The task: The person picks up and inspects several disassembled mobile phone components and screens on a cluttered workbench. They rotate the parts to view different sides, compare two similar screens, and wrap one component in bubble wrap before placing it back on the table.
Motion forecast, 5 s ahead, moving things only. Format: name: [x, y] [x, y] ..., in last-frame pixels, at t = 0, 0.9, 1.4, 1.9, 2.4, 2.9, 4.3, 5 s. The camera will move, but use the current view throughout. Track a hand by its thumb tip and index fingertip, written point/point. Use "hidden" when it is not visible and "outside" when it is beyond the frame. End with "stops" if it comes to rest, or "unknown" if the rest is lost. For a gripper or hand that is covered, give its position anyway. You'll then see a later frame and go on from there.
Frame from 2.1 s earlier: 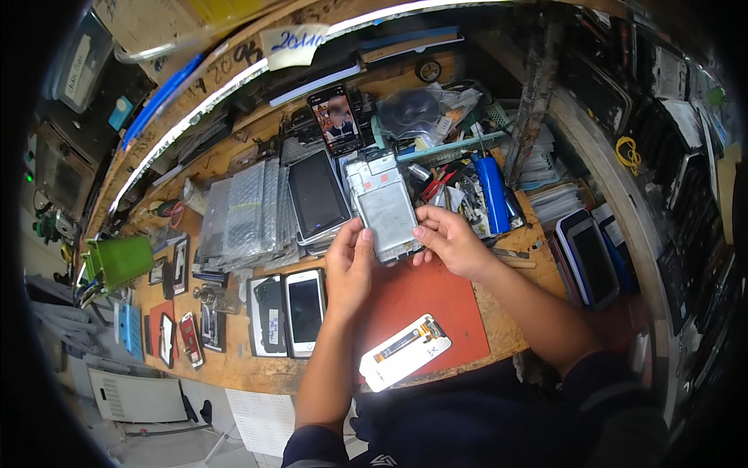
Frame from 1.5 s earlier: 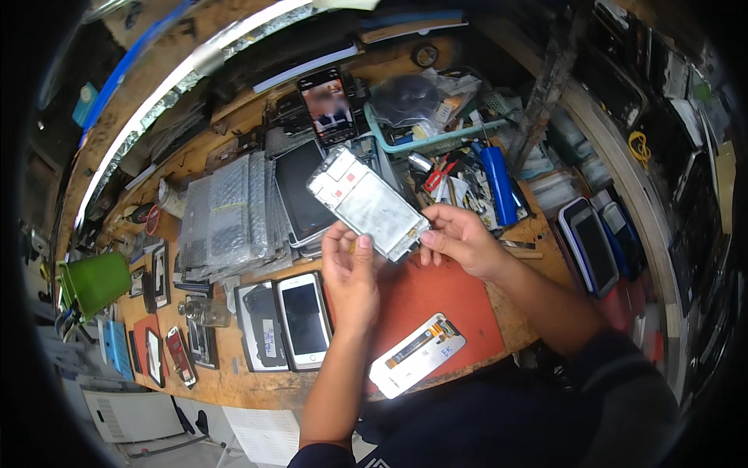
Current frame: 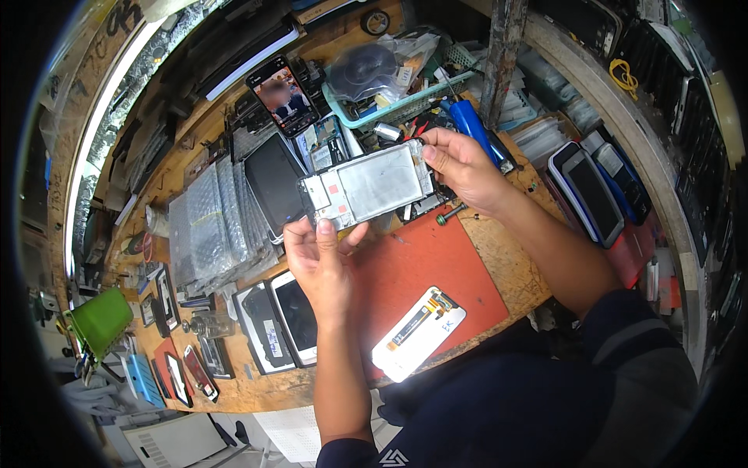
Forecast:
phone screen assembly with silver metal frame: [367, 186] [351, 185] [340, 198] [334, 207] [334, 207] [334, 213] [346, 198] [349, 201]
left hand: [322, 222]/[317, 218] [304, 218]/[305, 212] [308, 219]/[299, 199] [361, 218]/[308, 205] [357, 214]/[320, 202] [317, 223]/[319, 206] [332, 212]/[329, 205] [335, 214]/[332, 206]
right hand: [421, 149]/[411, 153] [409, 171]/[401, 175] [397, 205]/[388, 202] [395, 232]/[391, 229] [397, 230]/[391, 228] [396, 235]/[391, 229] [407, 185]/[397, 202] [406, 192]/[395, 193]

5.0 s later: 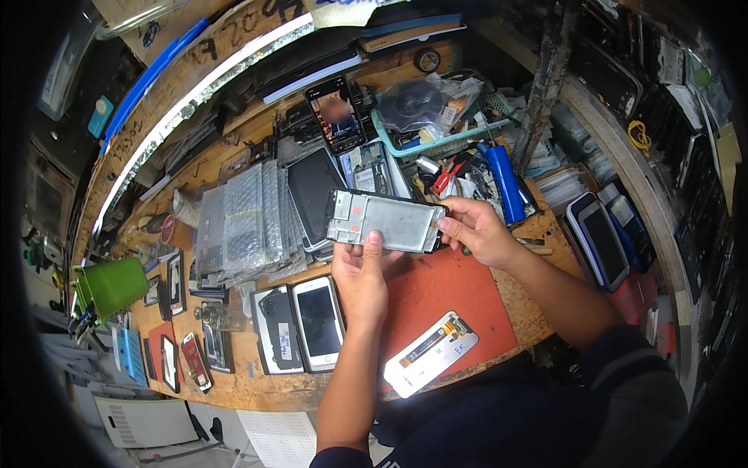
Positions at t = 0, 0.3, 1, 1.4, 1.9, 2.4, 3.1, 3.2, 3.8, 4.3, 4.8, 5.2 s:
phone screen assembly with silver metal frame: [386, 222] [383, 224] [357, 269] stops
left hand: [373, 232]/[368, 225] [346, 240]/[346, 213] [272, 272]/[329, 205] [277, 276]/[330, 208] [281, 283]/[331, 212] [276, 286]/[321, 215] [280, 284]/[326, 213] [279, 284]/[327, 214] [274, 273]/[323, 212] [278, 284]/[330, 215] [278, 285]/[328, 215] [277, 282]/[323, 215]
right hand: [439, 222]/[428, 221] [437, 236]/[427, 212] [411, 300]/[399, 300] [416, 302]/[406, 297] [414, 298]/[401, 290] [413, 308]/[400, 288] [418, 279]/[414, 292] [418, 277]/[415, 292] [421, 271]/[405, 270] [415, 275]/[413, 273] [419, 287]/[410, 270] [415, 294]/[405, 269]

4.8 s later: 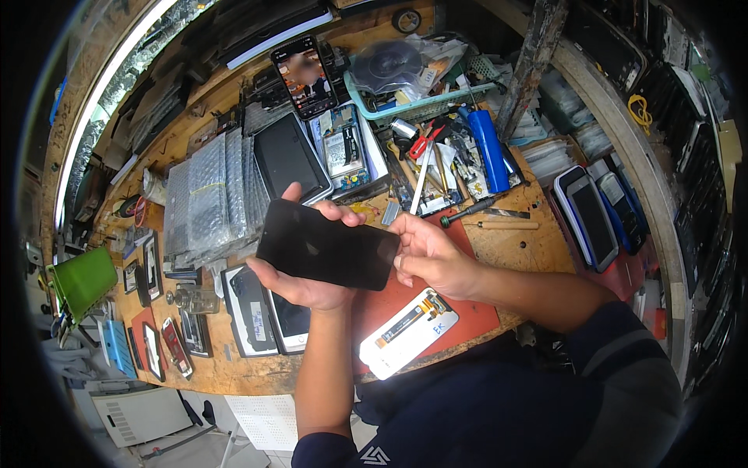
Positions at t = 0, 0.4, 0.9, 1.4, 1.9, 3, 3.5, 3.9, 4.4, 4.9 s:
phone screen assembly with silver metal frame: [327, 245] [326, 245] [325, 243] [326, 244] [329, 242] [330, 240] [329, 242] [335, 241] [399, 262] [416, 264]
left hand: [241, 264]/[293, 185] [240, 261]/[287, 185] [241, 256]/[287, 184] [241, 254]/[286, 181] [242, 249]/[294, 178] [250, 243]/[311, 177] [250, 252]/[307, 184] [260, 241]/[324, 185] [346, 276]/[416, 216] [402, 317]/[432, 220]
right hand: [394, 262]/[385, 243] [389, 270]/[379, 242] [387, 276]/[377, 264] [389, 267]/[381, 269] [389, 272]/[374, 266] [382, 268]/[380, 267] [379, 270]/[371, 244] [391, 234]/[386, 248] [415, 225]/[400, 193] [403, 302]/[383, 215]

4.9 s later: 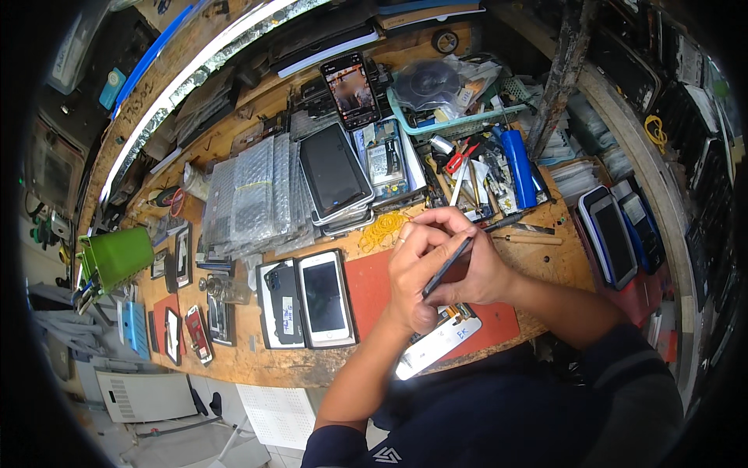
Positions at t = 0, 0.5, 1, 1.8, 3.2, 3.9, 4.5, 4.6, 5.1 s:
phone screen assembly with silver metal frame: [448, 267] [398, 255] [363, 246] [396, 246] [358, 245] [349, 241] [368, 245] [369, 245] [394, 209]
left hand: [432, 311]/[464, 228] [322, 281]/[389, 215] [280, 258]/[333, 208] [314, 246]/[391, 201] [275, 265]/[328, 204] [275, 238]/[315, 196] [295, 235]/[338, 197] [297, 235]/[340, 198] [331, 206]/[377, 190]
right hand: [433, 301]/[420, 222] [412, 296]/[419, 206] [410, 276]/[413, 234] [427, 235]/[423, 220] [417, 263]/[426, 245] [432, 233]/[440, 243] [423, 259]/[440, 264] [423, 260]/[441, 265] [429, 234]/[418, 231]

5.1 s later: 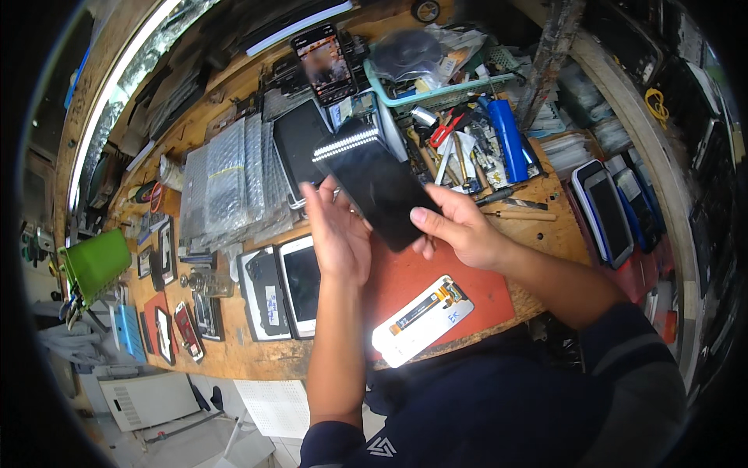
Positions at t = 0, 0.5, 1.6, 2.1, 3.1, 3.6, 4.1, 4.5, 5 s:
phone screen assembly with silver metal frame: [374, 187] [409, 143] [406, 149] [405, 153] [427, 150] [405, 166] [409, 174] [411, 178] [403, 169]
left hand: [307, 188]/[356, 167] [392, 205]/[393, 171] [385, 201]/[387, 176] [383, 194]/[387, 177] [380, 198]/[384, 194] [431, 218]/[424, 209] [421, 211]/[414, 210] [419, 210]/[415, 209] [421, 219]/[358, 166]
right hand: [413, 213]/[401, 210] [426, 195]/[417, 176] [420, 200]/[411, 181] [416, 202]/[411, 189] [465, 151]/[410, 153] [447, 177]/[406, 170] [439, 183]/[402, 186] [443, 178]/[406, 188] [447, 190]/[399, 172]

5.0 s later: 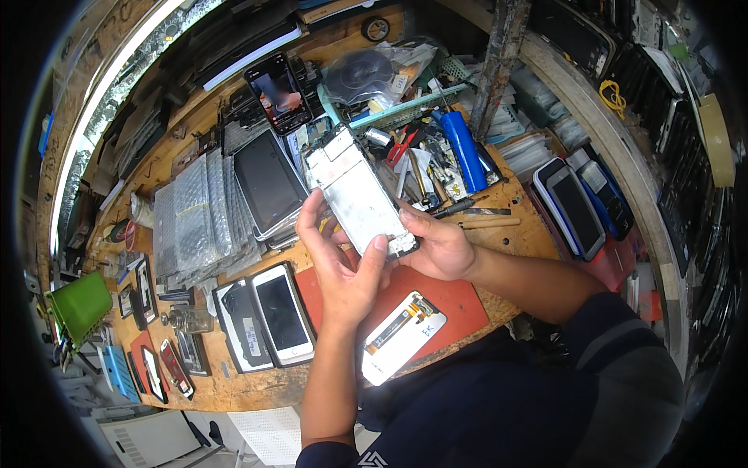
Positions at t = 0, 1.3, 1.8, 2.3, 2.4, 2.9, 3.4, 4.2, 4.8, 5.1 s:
phone screen assembly with silver metal frame: [359, 193] [353, 191] [353, 191] [351, 207] [343, 208] [188, 158] hidden hidden hidden hidden
white-backed LCD panel with orange flex cable: [404, 338] [404, 338] [404, 338] [404, 338] [404, 338] [404, 338] [404, 338] [396, 340] [350, 262] [273, 253]
left hand: [381, 240]/[316, 194] [394, 245]/[294, 194] [395, 245]/[294, 193] [335, 217]/[325, 196] [311, 211]/[314, 200] [169, 158]/[175, 155] [174, 133]/[176, 129] [385, 385]/[341, 338] [334, 296]/[320, 274] [267, 270]/[267, 262]
right hand: [403, 209]/[356, 196] [406, 202]/[361, 204] [408, 201]/[363, 204] [406, 186]/[372, 202] [408, 182]/[381, 209] [387, 205]/[375, 228] [382, 214]/[383, 226] [374, 227]/[379, 232] [367, 258]/[363, 258] [378, 210]/[373, 231]

